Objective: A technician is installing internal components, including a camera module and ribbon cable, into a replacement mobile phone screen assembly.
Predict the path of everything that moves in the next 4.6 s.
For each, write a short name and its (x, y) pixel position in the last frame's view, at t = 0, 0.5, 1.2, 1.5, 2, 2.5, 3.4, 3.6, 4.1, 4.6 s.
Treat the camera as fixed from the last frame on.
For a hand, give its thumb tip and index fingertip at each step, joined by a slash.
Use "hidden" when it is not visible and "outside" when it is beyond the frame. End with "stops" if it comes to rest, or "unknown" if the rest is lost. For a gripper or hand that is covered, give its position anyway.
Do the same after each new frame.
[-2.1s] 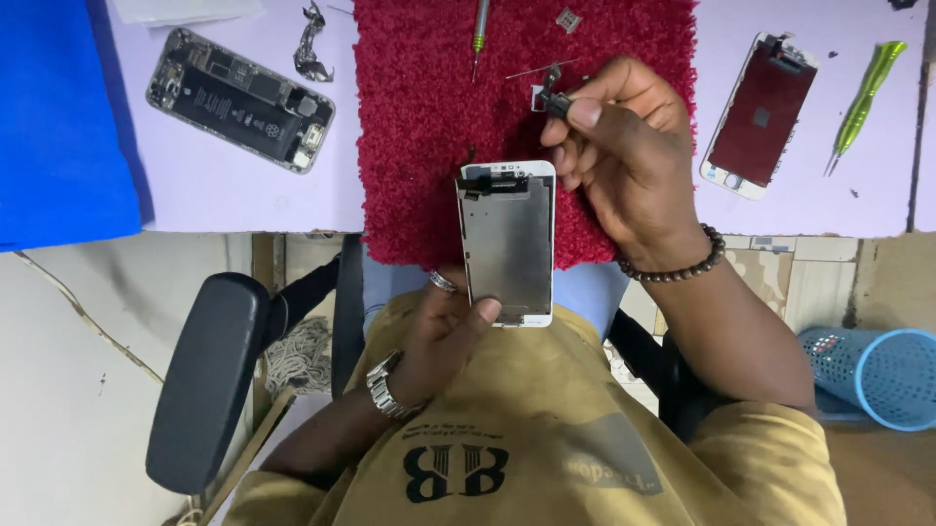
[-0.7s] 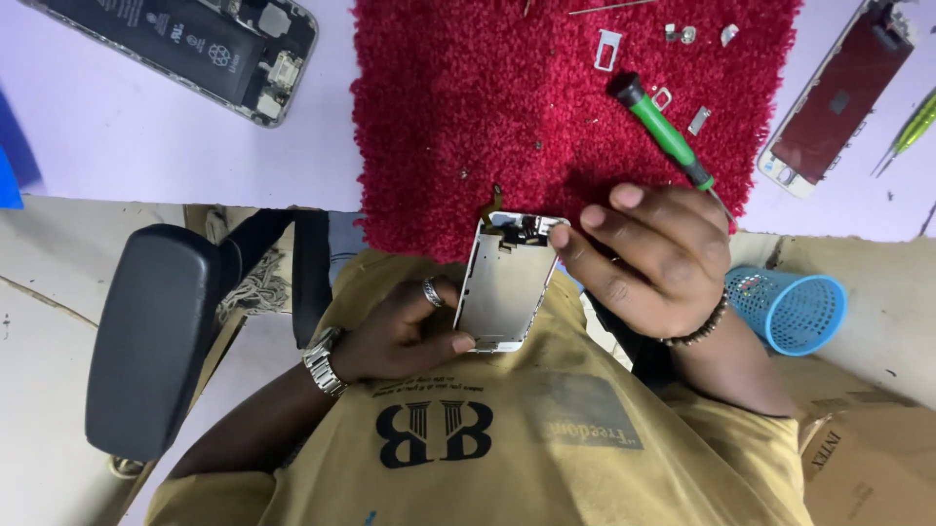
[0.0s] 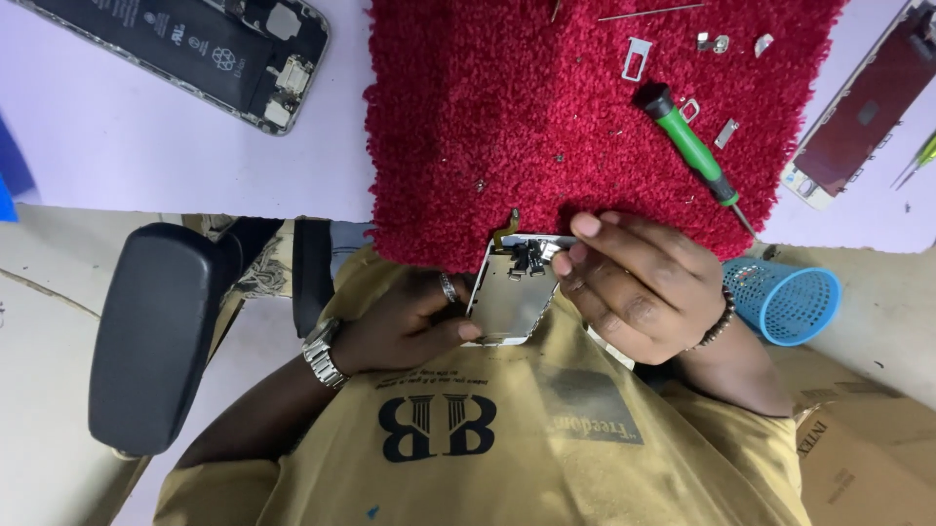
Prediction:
left hand: (476, 327)/(468, 322) (477, 326)/(448, 324) (535, 276)/(546, 257) (515, 246)/(527, 246) (511, 253)/(520, 249) (510, 247)/(516, 251) (506, 247)/(510, 251) (506, 246)/(509, 249) (500, 251)/(499, 258) (498, 251)/(493, 268)
right hand: (560, 261)/(565, 274) (552, 261)/(558, 274) (562, 263)/(557, 266) (556, 258)/(552, 264) (551, 254)/(552, 257) (555, 262)/(556, 257) (554, 255)/(555, 268) (555, 256)/(555, 267) (551, 262)/(554, 265) (551, 253)/(547, 255)

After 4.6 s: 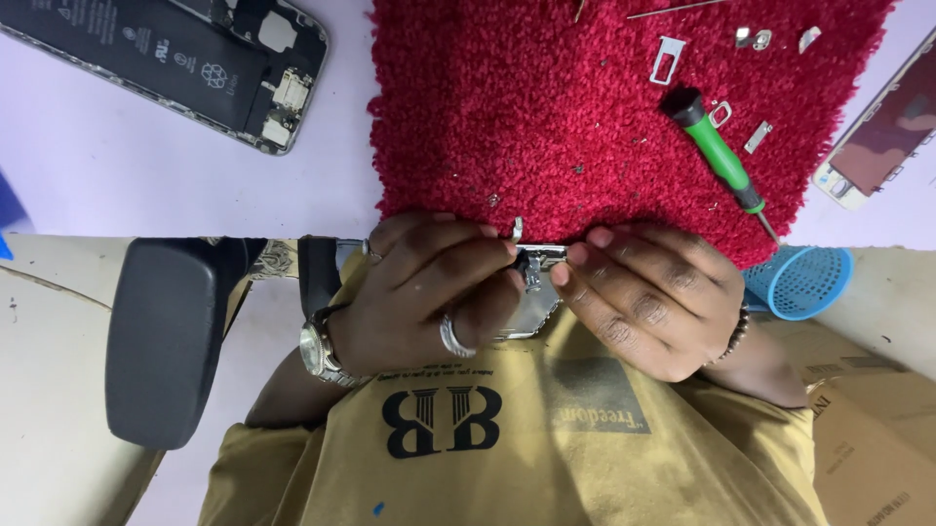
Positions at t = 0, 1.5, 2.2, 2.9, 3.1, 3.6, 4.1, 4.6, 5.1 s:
white phone screen assembly with metal backplate: (534, 295) (535, 317) (599, 340) (728, 294) (761, 314) (800, 321) (729, 286) (724, 303) (745, 324)
black camera module ribbon cable: (538, 262) (552, 257) (606, 307) (759, 314) (768, 324) (771, 330) (745, 308) (758, 327) (755, 339)
left hand: (509, 271)/(505, 292) (562, 282)/(526, 242) (613, 334)/(598, 313) (701, 327)/(772, 320) (700, 306)/(750, 337) (704, 329)/(789, 361) (665, 304)/(762, 328) (695, 338)/(776, 332) (693, 325)/(741, 364)
right hand: (565, 272)/(561, 276) (561, 285)/(564, 276) (623, 315)/(673, 283) (706, 332)/(839, 338) (768, 334)/(831, 341) (760, 329)/(803, 338) (744, 322)/(794, 327) (717, 302)/(796, 354) (754, 349)/(810, 360)

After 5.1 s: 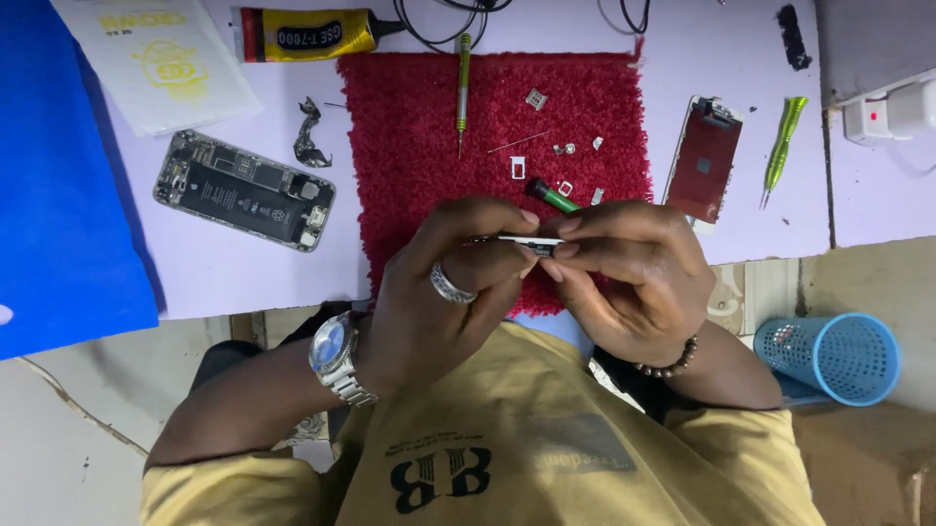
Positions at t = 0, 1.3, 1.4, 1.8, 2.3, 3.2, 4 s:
right hand: (549, 261)/(569, 253) (538, 279)/(570, 265) (559, 262)/(568, 257) (554, 268)/(576, 264) (554, 287)/(563, 263) (541, 269)/(562, 266) (540, 264)/(569, 265)

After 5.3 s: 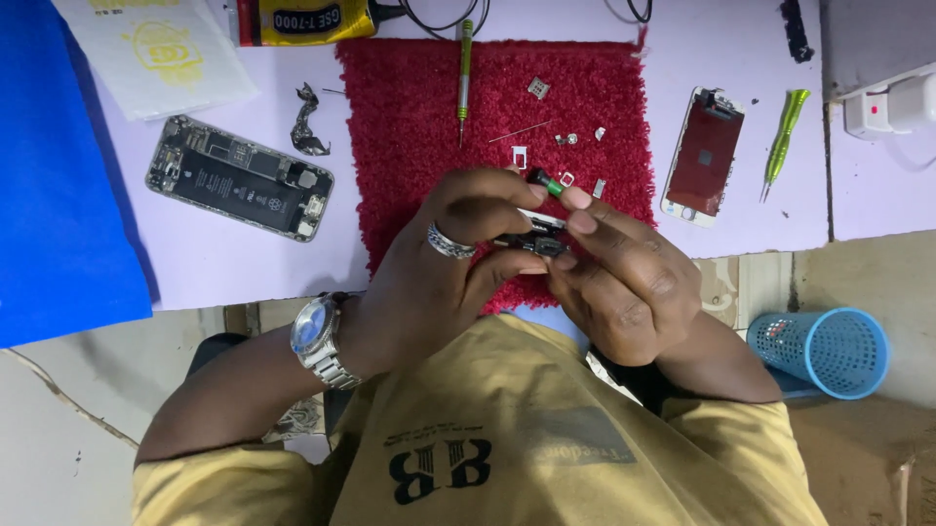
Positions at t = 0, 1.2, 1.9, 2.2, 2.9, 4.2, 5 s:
white phone screen assembly with metal backplate: (537, 224) (543, 208) (468, 244) (474, 261) (393, 250) stops
black camera module ribbon cable: (535, 244) (538, 236) (450, 234) (474, 240) (541, 246) (549, 234) (533, 233)
left hand: (535, 255)/(535, 214) (535, 236)/(539, 220) (453, 247)/(453, 231) (484, 254)/(490, 247) (543, 252)/(556, 210) (562, 240)/(560, 203) (534, 235)/(552, 216)
right hand: (558, 250)/(574, 263) (569, 233)/(578, 179) (518, 278)/(521, 242) (517, 348)/(512, 286) (543, 272)/(574, 235) (563, 241)/(571, 233) (554, 226)/(558, 229)

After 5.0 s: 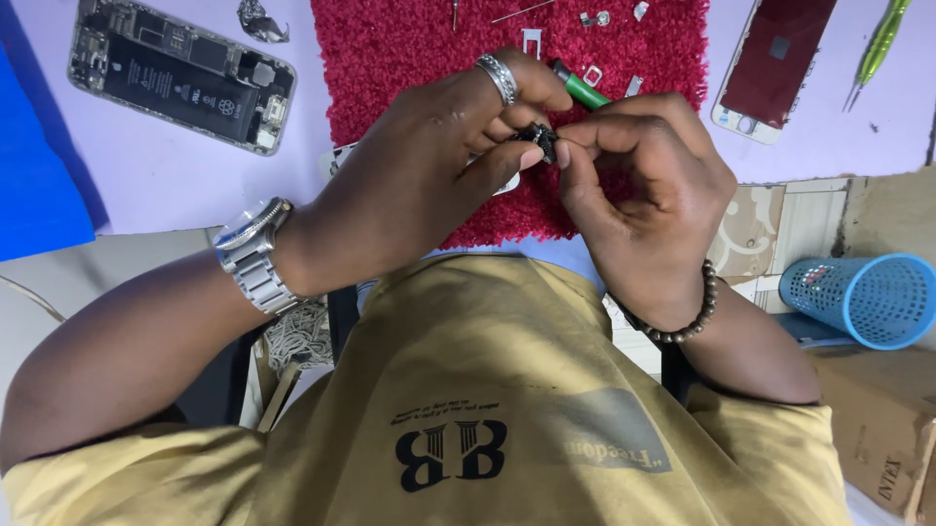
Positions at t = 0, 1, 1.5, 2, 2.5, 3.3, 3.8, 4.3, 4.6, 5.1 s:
black camera module ribbon cable: (538, 140) (541, 143) (544, 157) (558, 168) (563, 161) (569, 145) (565, 141) (575, 155) (583, 158) (576, 147)
left hand: (538, 139)/(563, 113) (531, 141)/(545, 129) (529, 145)/(558, 145) (541, 170)/(580, 148) (552, 158)/(578, 142) (555, 157)/(591, 83) (574, 154)/(591, 111) (566, 155)/(594, 124) (562, 158)/(607, 131) (567, 169)/(599, 73)
right hand: (568, 133)/(573, 136) (547, 166)/(574, 150) (559, 166)/(572, 157) (556, 176)/(572, 164) (569, 168)/(584, 169) (587, 163)/(604, 168) (602, 168)/(608, 154) (580, 183)/(611, 163) (590, 178)/(610, 150) (585, 163)/(590, 135)

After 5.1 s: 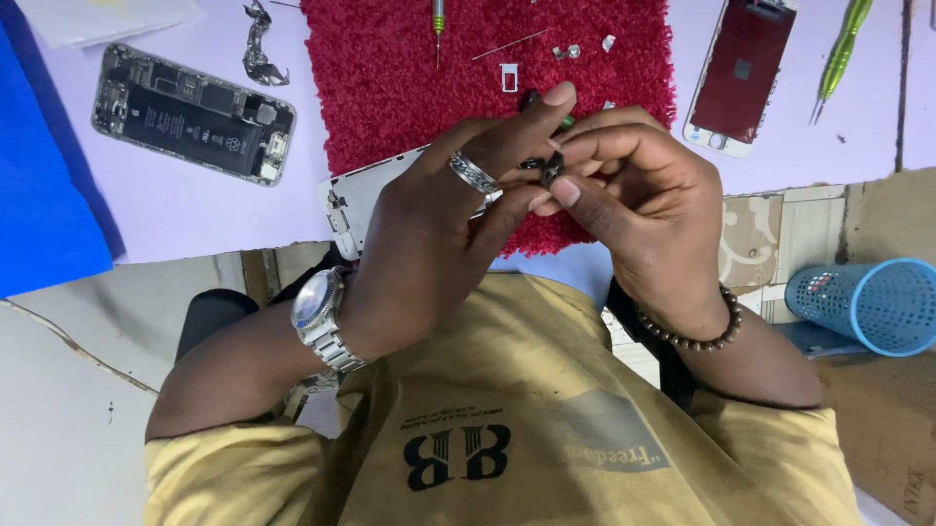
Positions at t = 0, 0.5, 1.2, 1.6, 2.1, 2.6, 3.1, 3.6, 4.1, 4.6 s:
black camera module ribbon cable: (544, 167) (549, 170) (540, 173) (544, 178) (543, 177) (542, 180) (544, 176) (544, 189) (558, 200) (563, 193)
left hand: (537, 187)/(555, 101) (549, 194)/(520, 64) (541, 198)/(517, 86) (546, 197)/(519, 82) (541, 208)/(521, 94) (540, 210)/(519, 106) (542, 201)/(526, 102) (539, 190)/(526, 108) (547, 200)/(527, 117) (548, 201)/(507, 115)
right hand: (555, 181)/(558, 155) (557, 183)/(569, 171) (548, 187)/(566, 176) (553, 195)/(565, 175) (554, 189)/(559, 176) (555, 190)/(560, 177) (556, 189)/(563, 176) (567, 202)/(562, 185) (562, 204)/(566, 197) (563, 201)/(572, 191)

